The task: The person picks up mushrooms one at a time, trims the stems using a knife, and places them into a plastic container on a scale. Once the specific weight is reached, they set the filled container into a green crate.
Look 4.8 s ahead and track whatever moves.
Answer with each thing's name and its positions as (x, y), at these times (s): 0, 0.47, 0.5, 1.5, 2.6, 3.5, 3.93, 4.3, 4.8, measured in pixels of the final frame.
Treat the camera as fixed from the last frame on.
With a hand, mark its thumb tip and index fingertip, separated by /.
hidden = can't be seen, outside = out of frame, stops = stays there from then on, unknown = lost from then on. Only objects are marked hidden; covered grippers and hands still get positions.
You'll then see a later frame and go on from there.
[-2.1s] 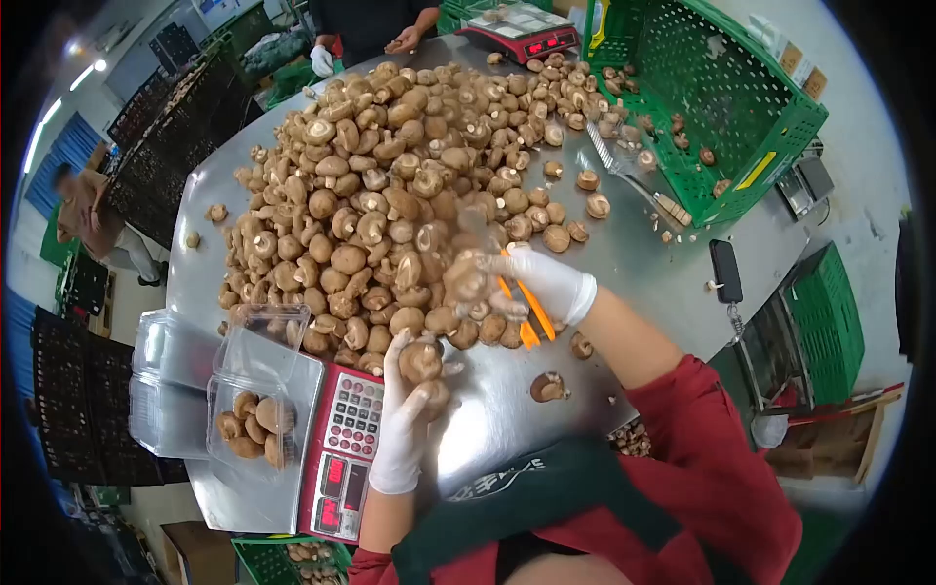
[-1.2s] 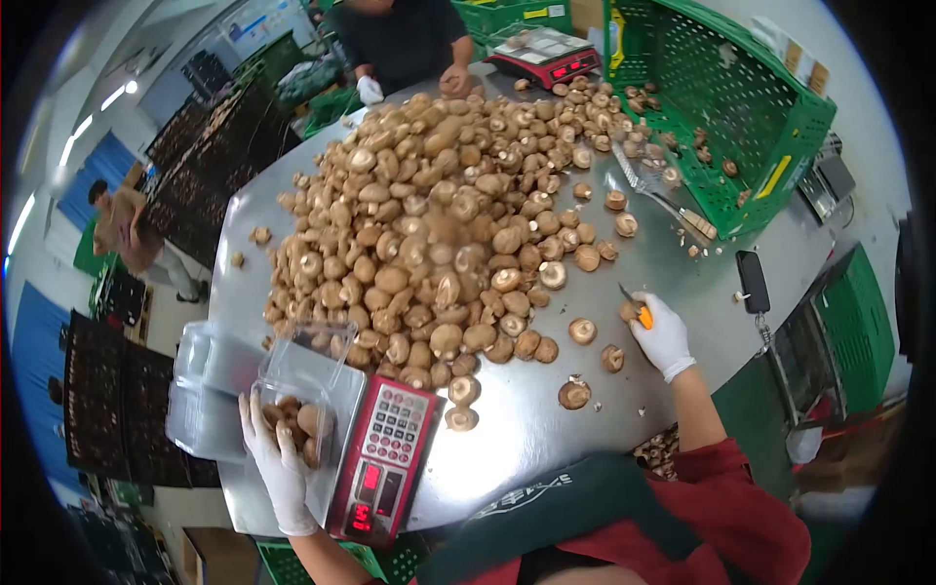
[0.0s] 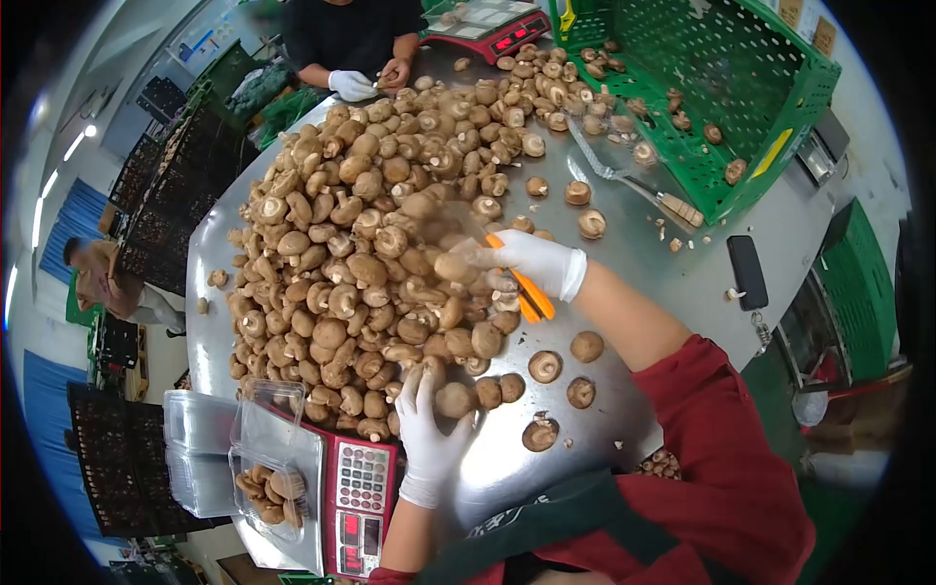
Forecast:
orange utility knife: (524, 284) (572, 411) (578, 408) (580, 252) (582, 322) (543, 410) (533, 411) (515, 409) (524, 434)
brown shiitake mushroom: (455, 266) (506, 385) (507, 390) hidden hidden hidden hidden hidden hidden
brown shiitake mushroom: hidden hidden hidden (506, 248) (530, 330) (505, 415) (504, 431) (494, 422) (473, 440)
left hand: (471, 416)/(432, 370) (505, 399)/(491, 351) (509, 402)/(501, 357) (498, 266)/(485, 222) (536, 352)/(526, 330) (528, 427)/(509, 394) (499, 439)/(517, 412) (504, 430)/(506, 409) (490, 451)/(487, 424)
right hand: (465, 259)/(456, 268) (509, 356)/(507, 388) (509, 370)/(513, 400) (517, 231)/(521, 248) (553, 332)/(525, 298) (529, 415)/(505, 392) (524, 417)/(509, 394) (510, 399)/(502, 388) (525, 426)/(506, 408)

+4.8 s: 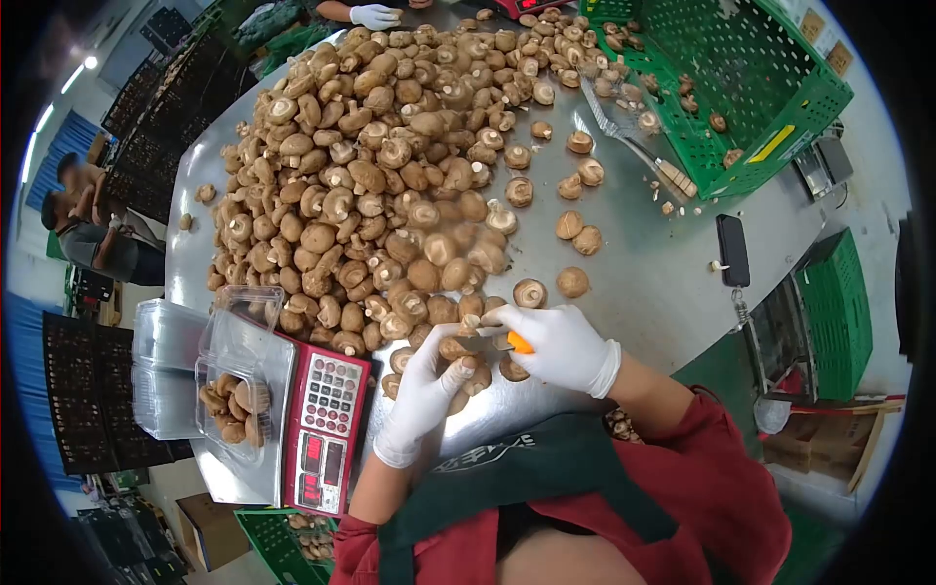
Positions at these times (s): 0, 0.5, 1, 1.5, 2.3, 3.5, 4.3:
orange utility knife: (515, 341) (586, 280) (611, 273) (593, 271) (590, 296) stops
brown shiitake mushroom: (458, 348) (370, 388) (196, 407) (171, 408) (168, 444) (197, 421) (189, 414)
left hand: (475, 360)/(473, 335) (388, 408)/(376, 375) (202, 413)/(193, 392) (167, 417)/(171, 397) (174, 447)/(170, 433) (207, 432)/(183, 416) (201, 420)/(177, 411)
right hand: (510, 342)/(494, 320) (567, 280)/(575, 276) (594, 273)/(604, 274) (594, 267)/(592, 243) (212, 445)/(192, 438) (208, 397)/(185, 388) (215, 407)/(177, 383)

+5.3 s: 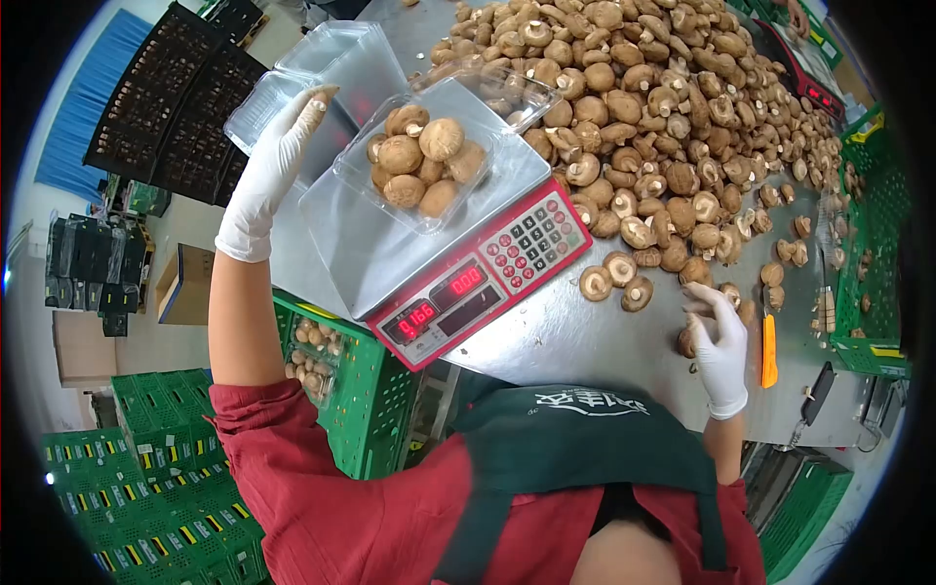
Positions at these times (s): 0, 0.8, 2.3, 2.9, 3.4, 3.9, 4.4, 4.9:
orange utility knife: (769, 345) (769, 345) (766, 334) (804, 342) stops
left hand: (320, 98)/(337, 91) (373, 205)/(370, 161) (690, 287)/(709, 239) (690, 293)/(703, 239) (685, 144)/(697, 93) (727, 145)/(732, 101) (712, 230)/(718, 193) (702, 260)/(713, 223)
right hand: (694, 320)/(694, 289) (645, 309)/(648, 275) (764, 344)/(775, 337) (795, 216)/(806, 191) (744, 169)/(749, 147) (771, 227)/(788, 203) (754, 173)/(759, 167) (738, 119)/(745, 104)

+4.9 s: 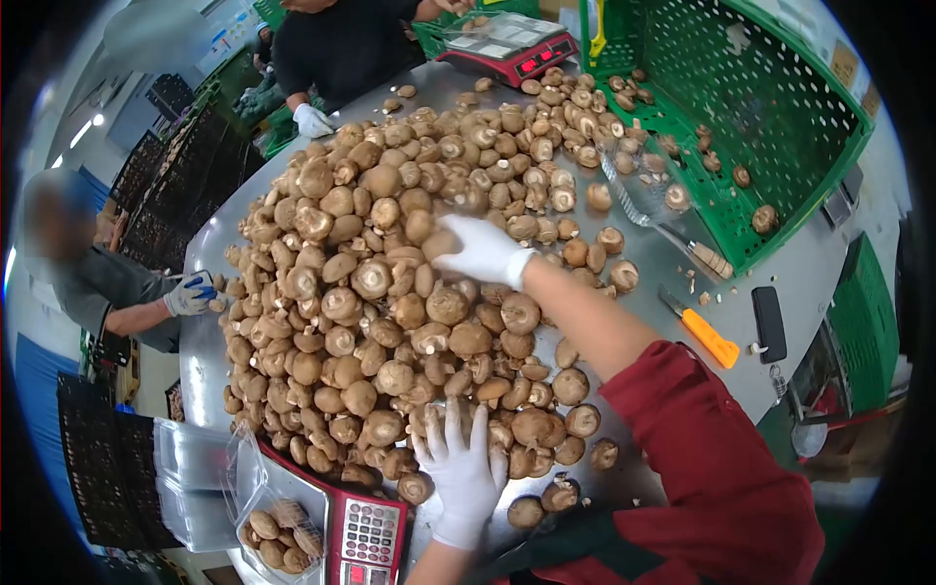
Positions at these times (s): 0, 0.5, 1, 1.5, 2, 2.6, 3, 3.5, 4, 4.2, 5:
clear plastic clamshell container: (279, 534) (279, 534) (279, 534) (279, 534) (278, 547) (267, 558) (259, 563) outside outside outside hidden
large brown shiitake mushroom: (442, 246) (495, 309) (399, 502) (293, 541) (281, 541) (281, 541) (279, 528) outside hidden hidden hidden
left hand: (496, 449)/(480, 410) (501, 457)/(481, 419) outside/(415, 578) (229, 573)/(207, 556) (253, 559)/(221, 532) (234, 583)/(213, 554) outside/(245, 561) outside outside outside (158, 526)/(161, 525)
right hand: (436, 262)/(439, 223) (515, 272)/(464, 286) (399, 507)/(380, 494) (310, 556)/(272, 527) (297, 557)/(253, 517) (294, 543)/(300, 506) (296, 541)/(283, 501) outside (305, 583)/(299, 537) (411, 542)/(402, 516) (576, 498)/(560, 480)

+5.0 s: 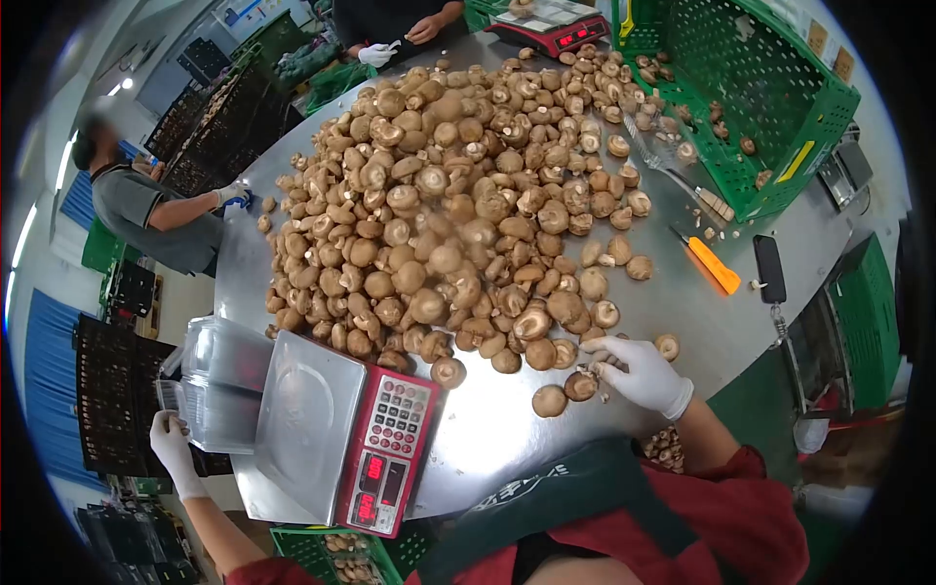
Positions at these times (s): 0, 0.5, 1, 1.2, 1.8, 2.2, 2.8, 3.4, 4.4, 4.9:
clear plastic clamshell container: (197, 409) (295, 424) (306, 438) stops
brown shiitake mushroom: hidden hidden (432, 299) (405, 315) (407, 318) (438, 340) hidden hidden hidden hidden
brown shiitake mushroom: hidden hidden hidden hidden (423, 241) (564, 210) (669, 301) hidden hidden hidden
brown shiitake mushroom: hidden hidden hidden hidden hidden hidden hidden (684, 274) (648, 338) (601, 355)
left hand: (172, 417)/(176, 416) (314, 445)/(289, 424) (430, 314)/(425, 286) (412, 321)/(394, 299) (426, 332)/(400, 304) (433, 336)/(441, 327) (536, 314)/(535, 283) (588, 328)/(596, 286) (549, 399)/(547, 382) (611, 378)/(584, 325)
right hand: (599, 368)/(585, 349) (448, 270)/(439, 247) (511, 254)/(498, 232) (545, 238)/(534, 215) (434, 246)/(423, 229) (571, 201)/(547, 194) (657, 344)/(659, 310) (679, 295)/(682, 266) (645, 355)/(657, 303) (634, 361)/(629, 339)

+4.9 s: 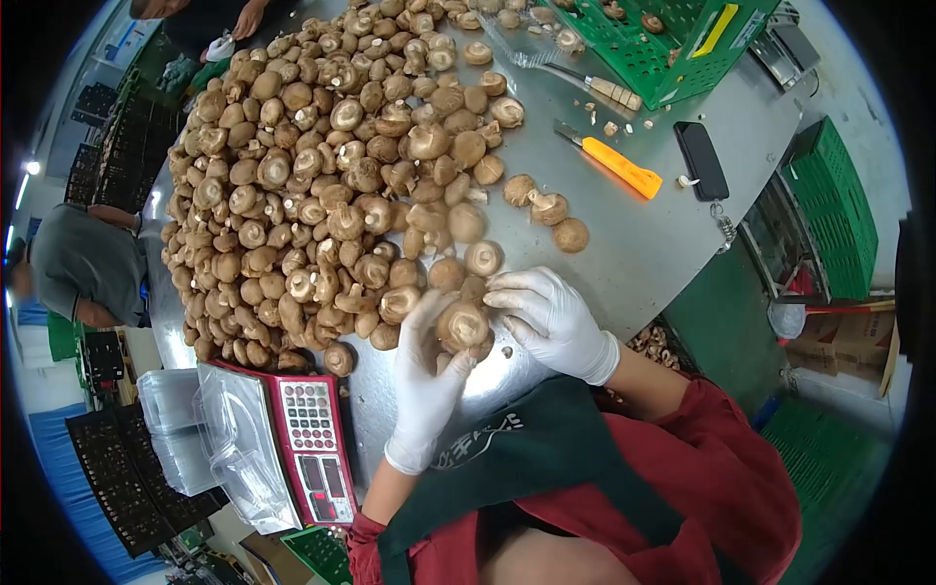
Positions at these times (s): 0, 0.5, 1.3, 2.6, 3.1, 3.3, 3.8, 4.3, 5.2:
orange utility knife: (616, 165) (604, 156) (669, 207) (581, 300) (483, 218) (535, 220) (619, 173) stops
brown shiitake mushroom: (462, 326) (392, 407) (427, 427) (425, 391) hidden hidden hidden hidden hidden
large brown shiitake mushroom: hidden hidden hidden hidden hidden hidden (430, 136) (449, 102) (414, 211)
left hand: (481, 351)/(434, 293) (404, 412)/(379, 382) (433, 430)/(430, 409) (459, 394)/(417, 355) (501, 378)/(500, 332) (477, 376)/(468, 340) (455, 274)/(455, 229) (456, 329)/(452, 301) (408, 240)/(394, 197)
right hand: (512, 322)/(493, 300) (596, 184)/(588, 154) (679, 226)/(678, 210) (575, 307)/(566, 285) (477, 235)/(477, 204) (523, 222)/(517, 195) (464, 154)/(454, 104) (480, 71)/(433, 107) (455, 132)/(466, 229)

